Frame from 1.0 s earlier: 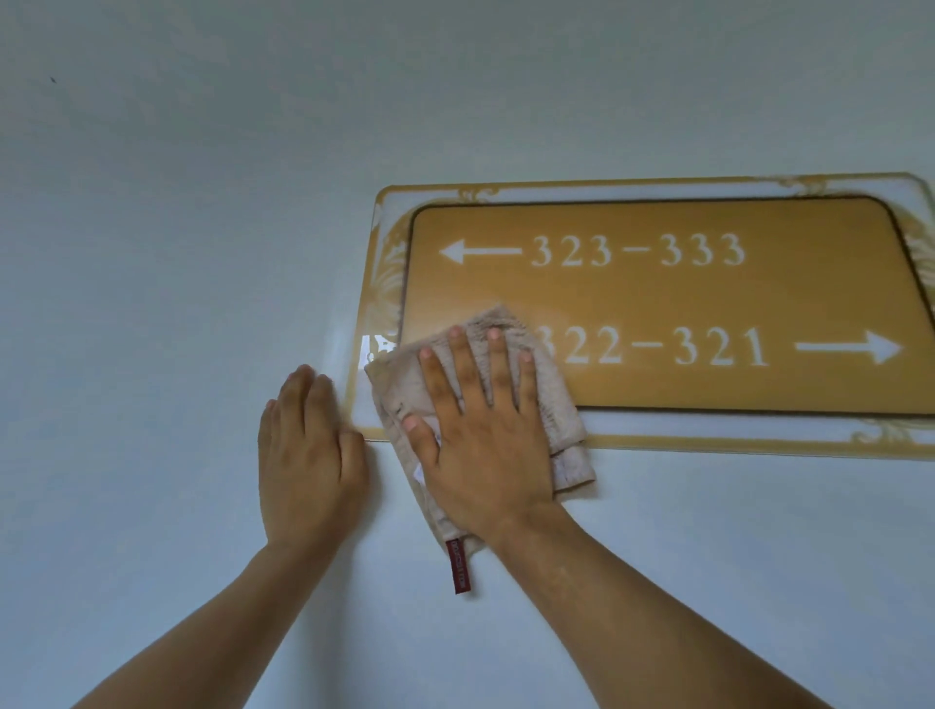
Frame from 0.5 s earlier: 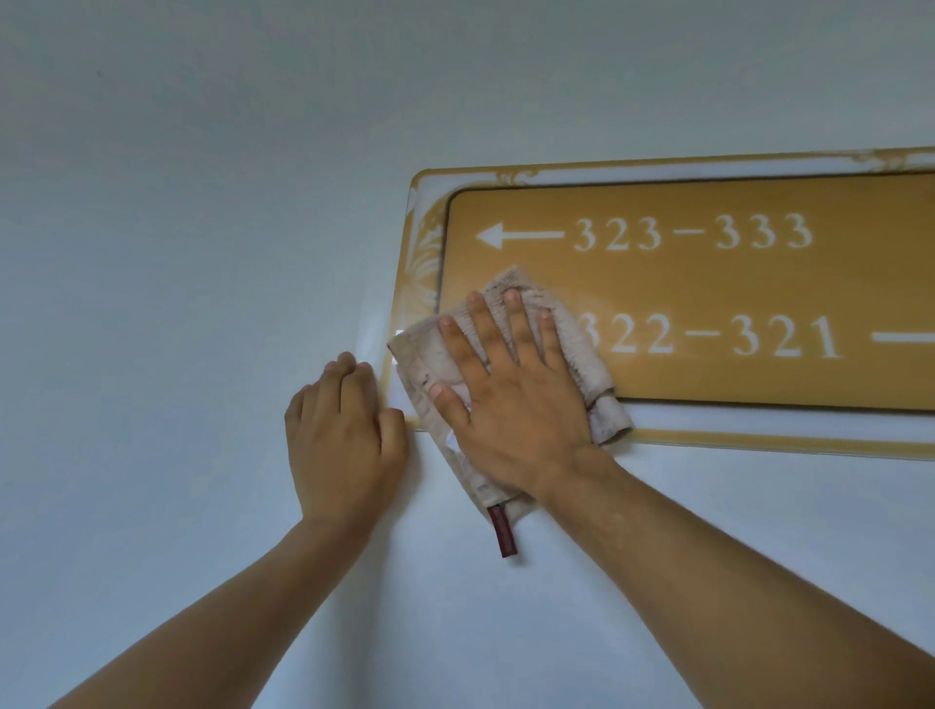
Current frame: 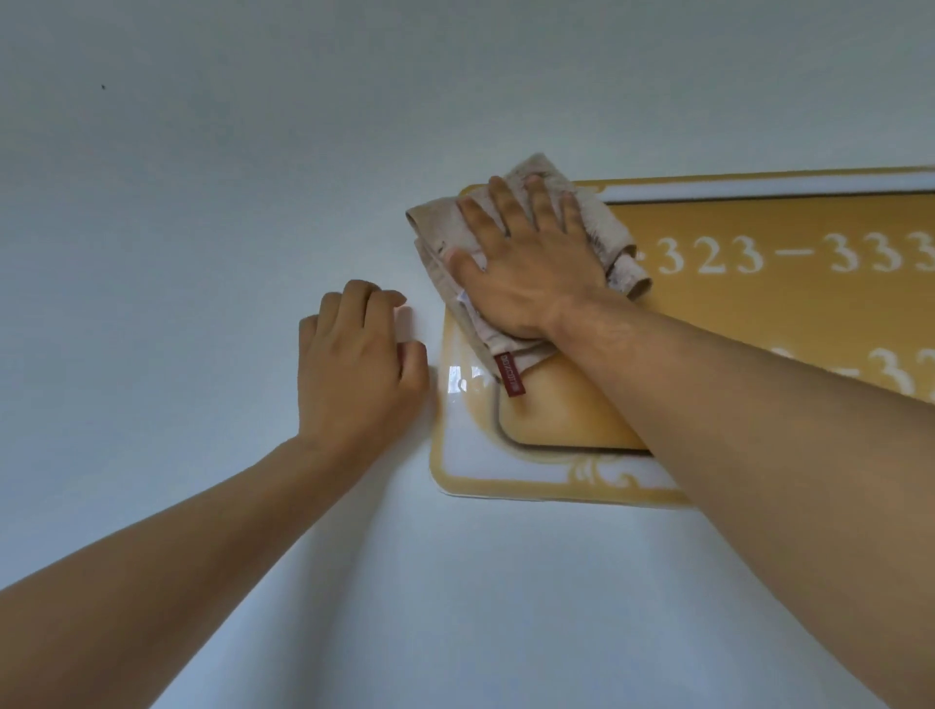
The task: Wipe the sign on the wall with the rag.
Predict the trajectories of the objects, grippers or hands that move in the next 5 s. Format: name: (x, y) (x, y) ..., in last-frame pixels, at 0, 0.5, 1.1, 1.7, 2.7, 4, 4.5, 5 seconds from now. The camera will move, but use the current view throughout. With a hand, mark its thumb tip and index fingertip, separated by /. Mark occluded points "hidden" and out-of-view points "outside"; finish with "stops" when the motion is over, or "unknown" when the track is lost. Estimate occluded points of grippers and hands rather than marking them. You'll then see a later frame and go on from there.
beige rag with red tag: (526, 263) (506, 219) (503, 312) (521, 485) (818, 523) outside outside hidden
left hand: (398, 342)/(393, 310) (375, 332)/(382, 294) (377, 401)/(370, 341) (407, 521)/(380, 447) (748, 548)/(687, 448) outside outside outside
right hand: (456, 248)/(471, 190) (440, 205)/(460, 157) (431, 301)/(454, 236) (452, 479)/(460, 389) (733, 533)/(698, 433) outside outside unknown

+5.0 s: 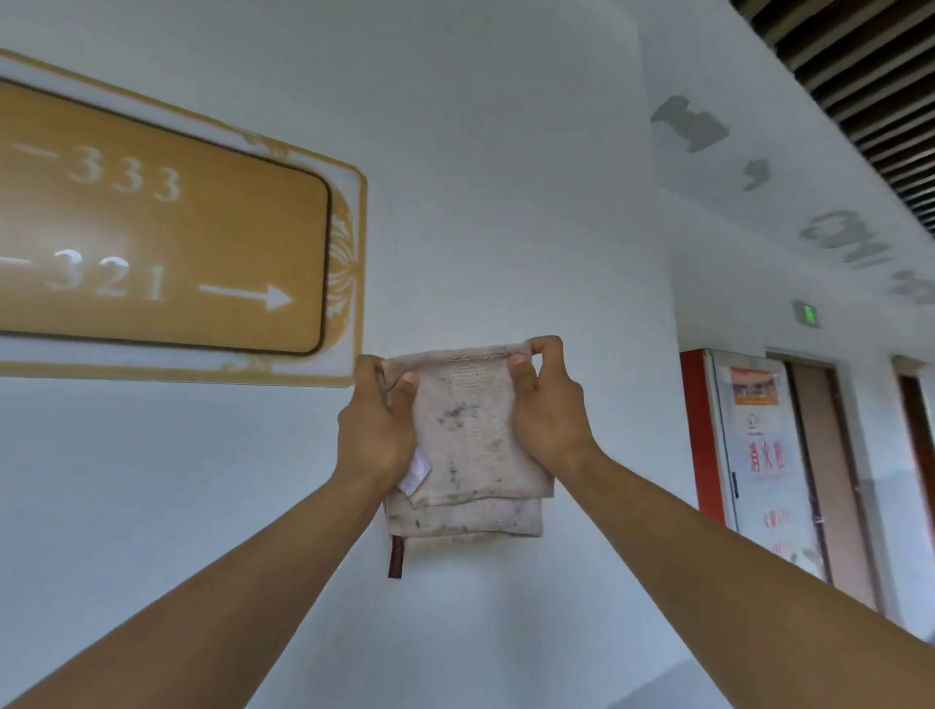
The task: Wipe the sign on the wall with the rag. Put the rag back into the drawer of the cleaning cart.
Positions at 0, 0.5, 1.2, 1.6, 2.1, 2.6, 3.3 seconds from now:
beige rag with red tag: (466, 439) (791, 555) outside outside outside outside outside
left hand: (406, 366)/(394, 377) (710, 465)/(698, 483) outside outside outside outside outside
right hand: (522, 348)/(521, 355) (851, 441)/(841, 447) outside outside outside outside outside

